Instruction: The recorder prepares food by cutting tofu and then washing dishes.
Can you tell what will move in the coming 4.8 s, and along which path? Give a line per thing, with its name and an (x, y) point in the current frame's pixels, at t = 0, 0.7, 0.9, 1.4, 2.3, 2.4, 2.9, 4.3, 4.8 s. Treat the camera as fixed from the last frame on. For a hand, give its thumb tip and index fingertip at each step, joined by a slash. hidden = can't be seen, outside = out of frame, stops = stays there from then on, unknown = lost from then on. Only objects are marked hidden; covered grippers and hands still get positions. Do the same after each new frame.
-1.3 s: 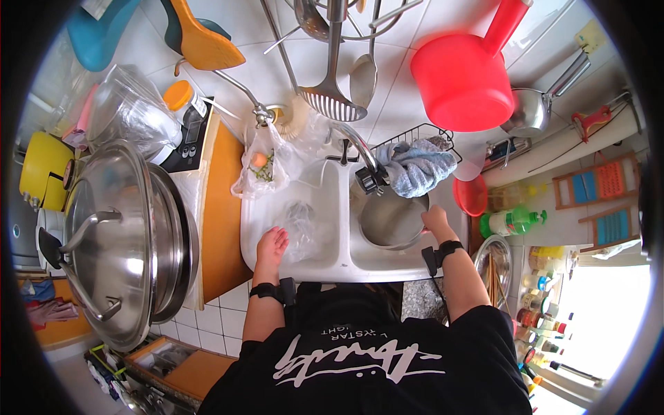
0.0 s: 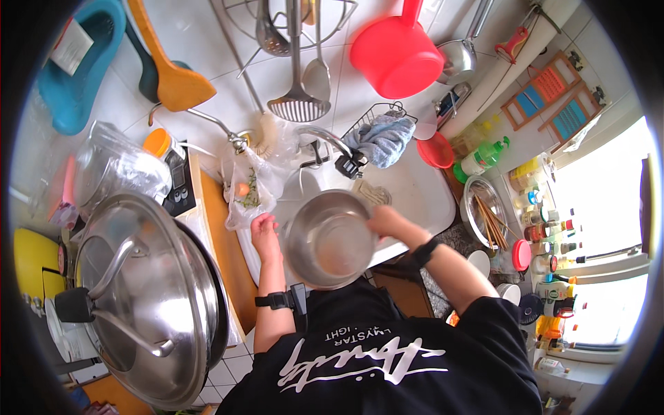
stainless steel pot: (330, 239) (298, 238) stops
beige dishcloth: (371, 193) (371, 193) (371, 193) (380, 188) (388, 196) (390, 195) (387, 202) (392, 205) hidden
left hand: (267, 219)/(265, 215) (265, 230)/(263, 227) (275, 232)/(273, 229) (341, 228)/(335, 220) (354, 219)/(358, 202) (355, 221)/(358, 201) (356, 228)/(359, 216) (357, 230)/(359, 224) (358, 227)/(354, 227)
right hand: (368, 225)/(373, 224) (316, 238)/(321, 232) (354, 221)/(353, 219) (365, 208)/(360, 207) (372, 201)/(354, 212) (368, 203)/(354, 212) (361, 234)/(359, 228) (364, 238)/(364, 237) (365, 226)/(362, 225)

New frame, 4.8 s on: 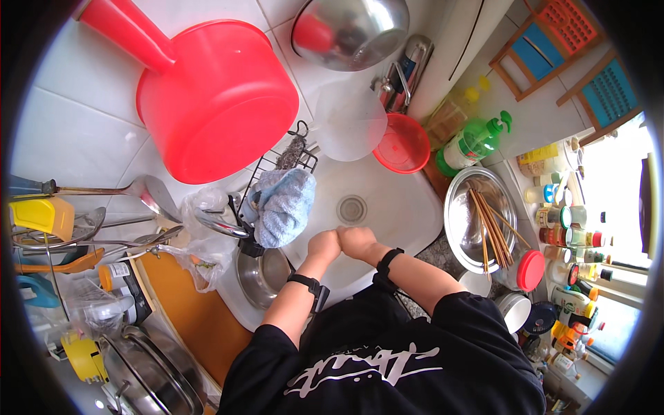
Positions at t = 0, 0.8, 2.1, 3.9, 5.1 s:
beige dishcloth: hidden hidden (409, 292) (404, 350) (399, 388)
left hand: (337, 240)/(335, 239) (339, 247)/(337, 243) (394, 262)/(403, 256) (423, 345)/(409, 347) (409, 398)/(401, 393)
right hand: (344, 239)/(343, 236) (332, 237)/(333, 234) (437, 304)/(443, 301) (419, 364)/(418, 359) outside

